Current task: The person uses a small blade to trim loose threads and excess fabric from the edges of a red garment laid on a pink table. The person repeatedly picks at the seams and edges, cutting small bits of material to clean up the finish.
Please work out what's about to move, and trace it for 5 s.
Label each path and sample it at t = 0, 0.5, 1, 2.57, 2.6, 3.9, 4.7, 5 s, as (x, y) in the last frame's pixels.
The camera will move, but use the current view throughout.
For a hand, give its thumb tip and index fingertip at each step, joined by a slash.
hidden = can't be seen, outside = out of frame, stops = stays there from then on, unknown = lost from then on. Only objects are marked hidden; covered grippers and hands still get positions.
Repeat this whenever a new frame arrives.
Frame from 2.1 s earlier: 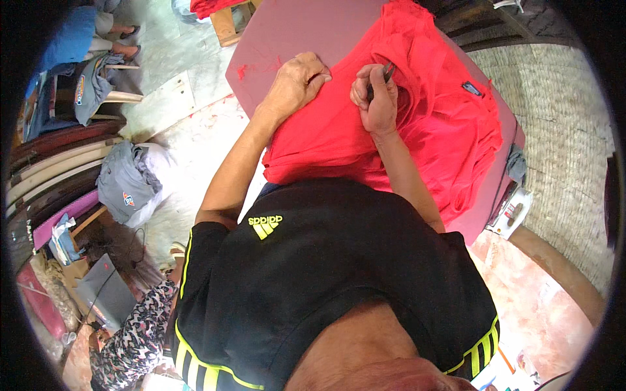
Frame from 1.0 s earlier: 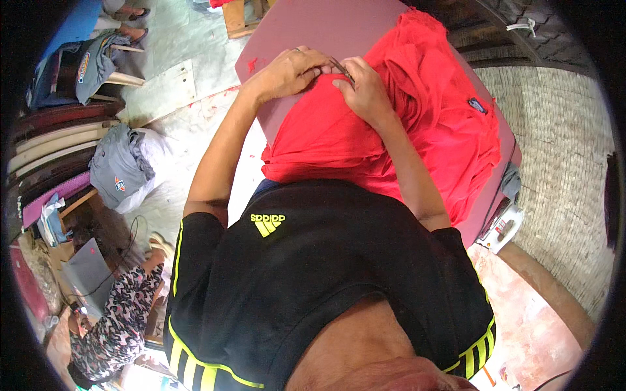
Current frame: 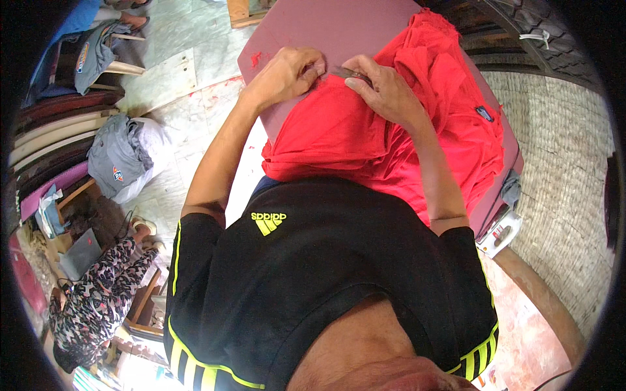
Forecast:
metal thread snips: (350, 73) (348, 74) (375, 92) (389, 129) (390, 129) (389, 129) (370, 133) (360, 133)
red garment: (403, 129) (401, 129) (405, 132) (406, 153) (406, 153) (405, 158) stops
left hand: (319, 70)/(318, 67) (314, 70)/(314, 67) (342, 95)/(345, 84) (356, 129)/(363, 121) (356, 128)/(362, 121) (310, 127)/(316, 115) (331, 123)/(330, 123) (340, 129)/(340, 129)
right hand: (348, 81)/(348, 69) (349, 80)/(348, 70) (360, 98)/(361, 82) (377, 133)/(383, 116) (379, 134)/(384, 117) (376, 134)/(378, 114) (368, 141)/(367, 127) (361, 142)/(359, 127)

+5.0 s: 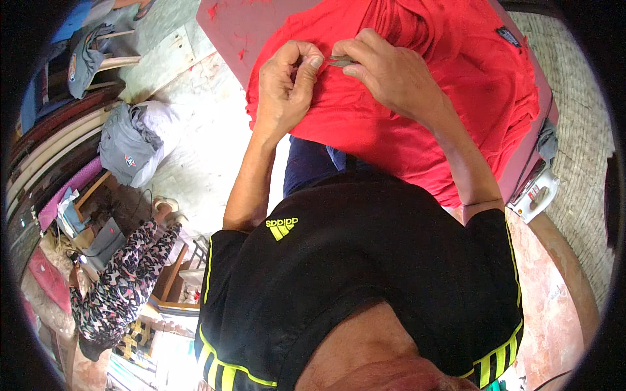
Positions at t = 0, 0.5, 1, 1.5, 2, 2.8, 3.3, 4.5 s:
metal thread snips: (344, 61) (379, 65) (379, 49) (380, 33) (385, 38) (369, 48) (362, 46) (363, 86)
red garment: (406, 90) (409, 91) (416, 80) (416, 69) (419, 72) (416, 77) (413, 79) (409, 83)
left hand: (316, 58)/(316, 59) (244, 67)/(239, 52) (333, 56)/(323, 39) (344, 51)/(332, 39) (345, 38)/(344, 39) (343, 36)/(345, 41) (268, 51)/(277, 24) (328, 58)/(329, 48)
right hand: (348, 71)/(342, 53) (366, 70)/(363, 42) (354, 53)/(365, 26) (349, 33)/(362, 12) (359, 33)/(373, 16) (369, 52)/(373, 45) (355, 52)/(355, 32) (368, 80)/(364, 69)

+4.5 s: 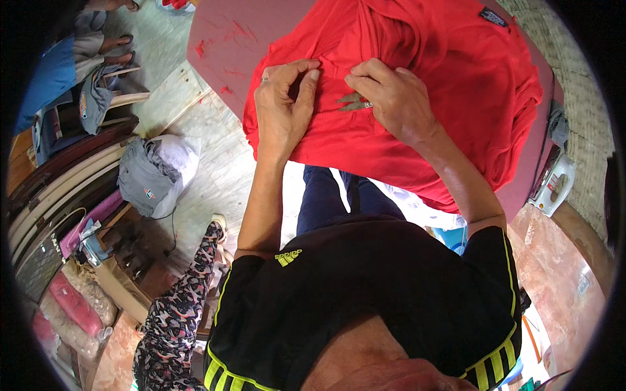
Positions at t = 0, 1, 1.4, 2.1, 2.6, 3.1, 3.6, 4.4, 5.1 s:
metal thread snips: (356, 102) (344, 70) (362, 74) (360, 81) (365, 80) (356, 80) (347, 80) (381, 57) (379, 58)
red garment: (401, 90) (402, 92) (397, 94) (415, 95) (414, 98) (409, 98) (408, 102) (412, 85) (408, 85)
left hand: (316, 78)/(316, 68) (317, 67)/(317, 69) (322, 79)/(316, 68) (316, 76)/(316, 66) (330, 78)/(329, 69) (326, 70)/(322, 67) (323, 68)/(322, 67) (339, 77)/(339, 64) (335, 63)/(342, 44)
right hand: (360, 94)/(354, 83) (352, 77)/(352, 70) (364, 78)/(359, 70) (360, 91)/(359, 74) (363, 90)/(362, 73) (357, 89)/(355, 73) (352, 85)/(351, 75) (352, 55)/(355, 61) (355, 69)/(357, 43)

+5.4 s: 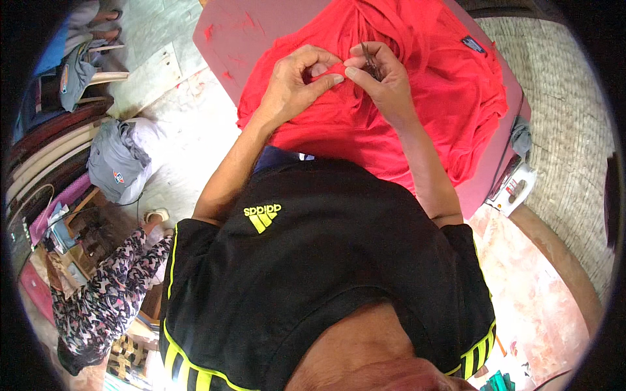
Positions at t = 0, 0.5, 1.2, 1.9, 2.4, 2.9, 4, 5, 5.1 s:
metal thread snips: (371, 63) (369, 53) (363, 83) (376, 99) (378, 101) (376, 93) (313, 37) (315, 43) (309, 46)
red garment: (391, 98) (388, 105) (379, 97) (380, 91) (382, 90) (375, 87) (382, 89) stops
left hand: (338, 80)/(335, 64) (337, 78)/(330, 70) (335, 99)/(334, 87) (279, 46)/(286, 35) (275, 49)/(278, 34) (209, 34)/(213, 26) (272, 36)/(278, 29) (276, 50)/(278, 46) (275, 50)/(276, 48)
right hand: (345, 70)/(352, 51) (345, 57)/(345, 49) (340, 92)/(339, 70) (352, 96)/(354, 88) (355, 95)/(356, 90) (353, 88)/(353, 82) (303, 44)/(309, 29) (305, 51)/(310, 36) (304, 53)/(310, 39)

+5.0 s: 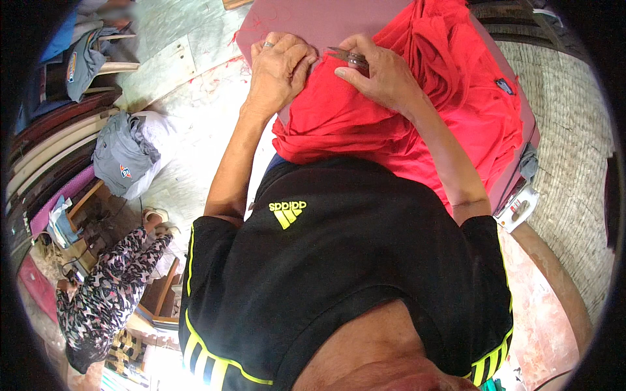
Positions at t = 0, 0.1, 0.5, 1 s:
metal thread snips: (351, 58) (345, 60) (331, 60) (350, 52)
left hand: (311, 59)/(314, 56) (310, 60)/(312, 57) (310, 62)/(313, 58) (281, 63)/(284, 43)

